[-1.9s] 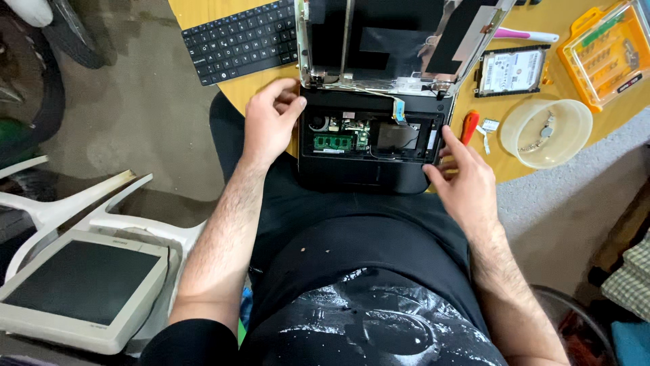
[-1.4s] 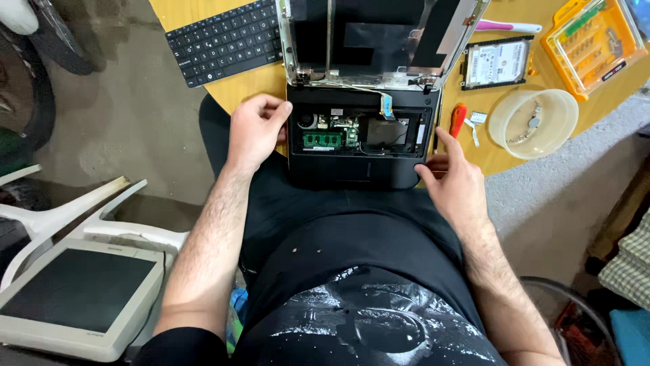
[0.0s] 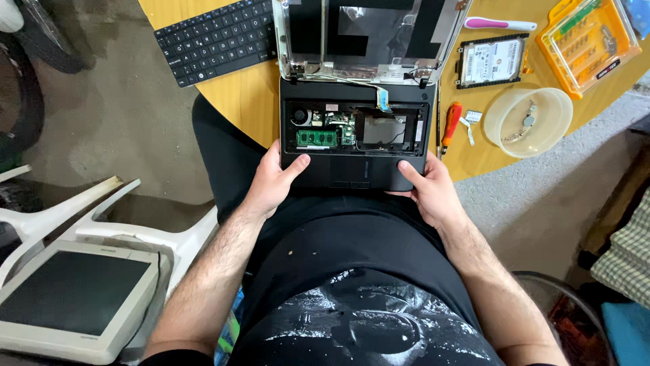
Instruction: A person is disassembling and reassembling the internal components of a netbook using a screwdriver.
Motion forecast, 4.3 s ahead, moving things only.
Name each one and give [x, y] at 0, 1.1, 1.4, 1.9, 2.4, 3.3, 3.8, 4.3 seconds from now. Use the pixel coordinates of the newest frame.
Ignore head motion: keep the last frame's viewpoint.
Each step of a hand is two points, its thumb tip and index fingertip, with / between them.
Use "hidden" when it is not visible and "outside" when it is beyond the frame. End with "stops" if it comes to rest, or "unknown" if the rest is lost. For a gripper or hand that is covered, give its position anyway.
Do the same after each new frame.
open netbook: [355, 95] [355, 92] [354, 93] [353, 93] [354, 97] [353, 112] [354, 100] [353, 102]
left hand: [308, 155]/[301, 146] [300, 147]/[301, 144] [300, 147]/[302, 144] [309, 153]/[302, 143] [301, 162]/[285, 143] [301, 172]/[282, 147] [305, 166]/[286, 138] [334, 162]/[333, 144]
right hand: [400, 160]/[400, 155] [389, 163]/[395, 156] [390, 164]/[395, 156] [388, 165]/[395, 155] [388, 174]/[397, 157] [388, 178]/[399, 157] [389, 175]/[401, 154] [396, 174]/[419, 162]

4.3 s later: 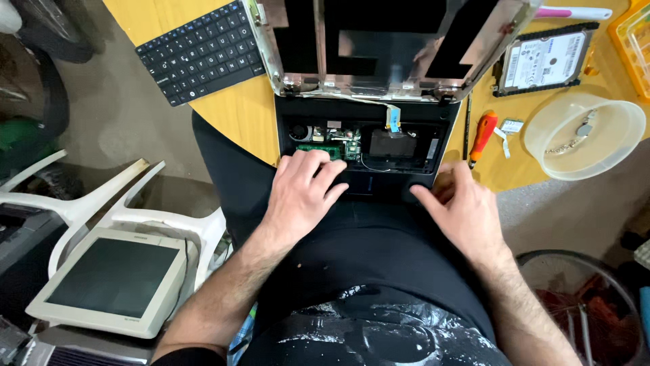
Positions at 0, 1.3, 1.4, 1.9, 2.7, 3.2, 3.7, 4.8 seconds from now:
orange-handled screwdriver: [482, 136] [404, 147] [405, 148] [403, 147] [490, 152] [411, 175] [392, 177] [397, 141]
black netbook palmrest cover: [362, 178] [358, 170] stops
left hand: [345, 182]/[342, 166] [342, 143]/[338, 142] [343, 142]/[338, 141] [337, 134]/[334, 136] [296, 119]/[276, 106] [336, 151]/[334, 154] [351, 168]/[354, 150] [343, 168]/[338, 157]
right hand: [415, 190]/[442, 176] [389, 153]/[407, 137] [392, 152]/[411, 135] [386, 154]/[408, 138] [477, 152]/[485, 148] [401, 173]/[395, 162] [390, 184]/[383, 165] [385, 144]/[395, 133]

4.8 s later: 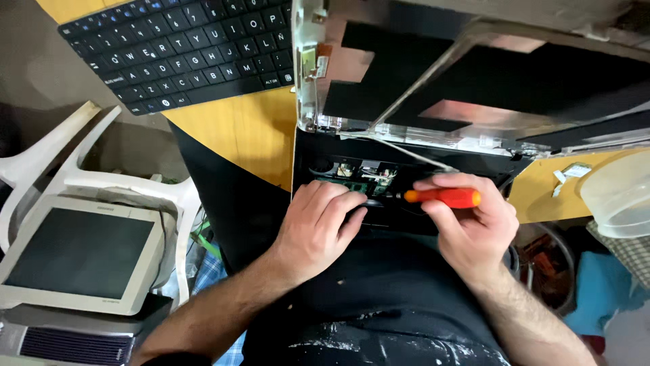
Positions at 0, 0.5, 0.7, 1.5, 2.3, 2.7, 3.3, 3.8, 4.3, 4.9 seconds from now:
open netbook: [406, 155] [405, 154] [405, 150] [424, 175] [421, 163] [420, 165] [426, 167] [407, 149] [412, 150] [409, 156]
orange-handled screwdriver: [443, 197] [433, 190] [472, 202] [599, 218] [599, 220] [601, 220] [621, 220] [629, 156] [615, 214] outside
black netbook palmrest cover: [388, 211] [385, 213] [382, 214] [393, 246] [393, 241] [393, 241] [397, 244] [383, 229] [382, 232] [380, 235]
left hand: [364, 206]/[361, 198] [363, 203]/[365, 195] [362, 206]/[359, 194] [358, 209]/[342, 187] [311, 170]/[308, 157] [319, 172]/[316, 163] [322, 177]/[316, 167] [304, 165]/[282, 145] [296, 168]/[289, 149] [294, 170]/[288, 151]
right hand: [424, 192]/[439, 179] [417, 192]/[433, 180] [472, 197]/[471, 190] [570, 193]/[649, 209] [585, 193]/[615, 212] [585, 191]/[618, 214] [583, 186]/[621, 209] [602, 142]/[621, 140] [588, 185]/[623, 205] outside

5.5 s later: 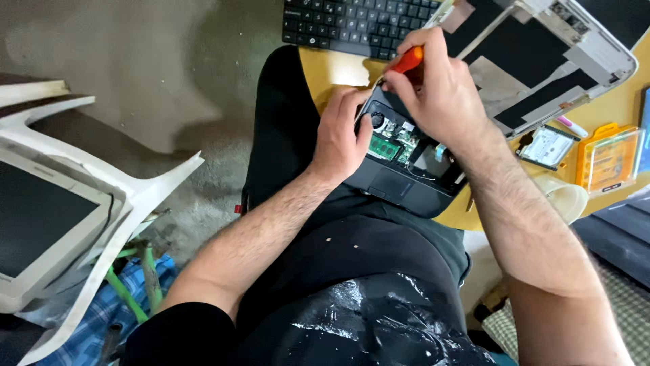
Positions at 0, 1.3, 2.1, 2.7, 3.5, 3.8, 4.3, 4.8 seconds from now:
open netbook: [432, 127] [431, 122] [431, 126] [430, 127] [436, 132] [440, 133] [428, 130] [417, 128]
orange-handled screwdriver: [406, 62] [393, 46] [369, 45] [351, 44] [479, 143] [522, 176] [474, 179] [467, 169]
black netbook palmrest cover: [394, 179] [390, 176] [388, 177] [393, 179] [409, 184] [432, 191] [417, 187] [410, 188]
left hand: [365, 112]/[370, 92] [361, 112]/[365, 91] [363, 112]/[367, 90] [366, 118]/[368, 101] [375, 127]/[372, 116] [433, 184]/[418, 180] [420, 171]/[420, 168] [386, 200]/[424, 170]
right hand: [387, 75]/[406, 50] [378, 68]/[399, 45] [367, 60]/[381, 69] [352, 63]/[380, 78] unknown

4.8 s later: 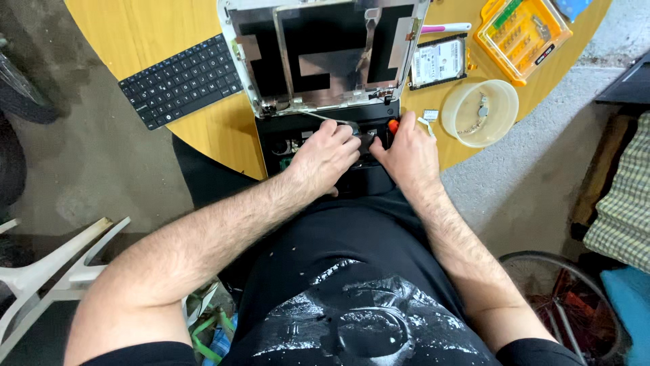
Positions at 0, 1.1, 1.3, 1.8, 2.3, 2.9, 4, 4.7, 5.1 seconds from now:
orange-handled screwdriver: [393, 126] [392, 124] [390, 127] [392, 131] [390, 130] [390, 135] [390, 138] [393, 142] [391, 144]
black netbook palmrest cover: [351, 172] [354, 171] [356, 174] [362, 173] [355, 173] [359, 175] [331, 180] stops
left hand: [335, 195]/[348, 152] [347, 170]/[346, 154] [351, 178]/[349, 152] [343, 159]/[348, 148] [342, 158]/[345, 146] [342, 161]/[343, 146] [265, 139]/[245, 114] [265, 122]/[253, 122] [265, 119]/[258, 121]
right hand: [377, 143]/[401, 126] [379, 141]/[401, 118] [379, 144]/[400, 122] [381, 144]/[404, 115] [380, 144]/[406, 111] [381, 145]/[406, 103] [375, 140]/[401, 98] stops

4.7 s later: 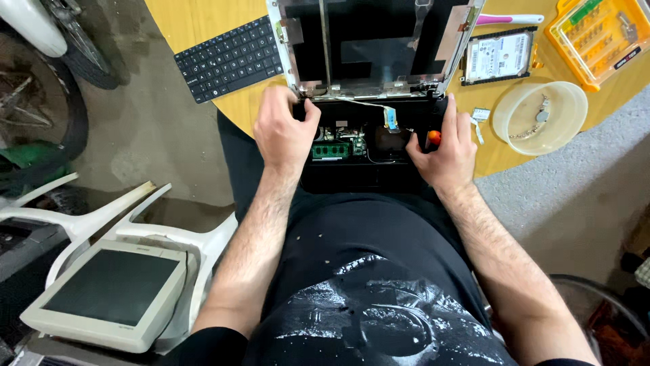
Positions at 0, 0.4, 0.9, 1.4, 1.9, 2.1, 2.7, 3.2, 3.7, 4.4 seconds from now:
orange-handled screwdriver: [434, 137] [431, 139] [430, 139] [428, 137] [433, 136] [439, 138] [449, 158] [450, 172] stops
left hand: [304, 104]/[293, 102] [304, 100]/[298, 102] [302, 100]/[294, 103] [299, 102]/[291, 105] [302, 108]/[290, 96] [298, 119]/[291, 97] [315, 140]/[306, 136] [355, 185]/[342, 169] [353, 186]/[349, 169] [351, 181]/[351, 171]
right hand: [414, 133]/[448, 95] [411, 135]/[447, 95] [412, 136]/[448, 95] [409, 135]/[447, 93] [411, 136]/[448, 95] [411, 136]/[452, 95] [417, 158]/[454, 118] [416, 173]/[450, 140] stops

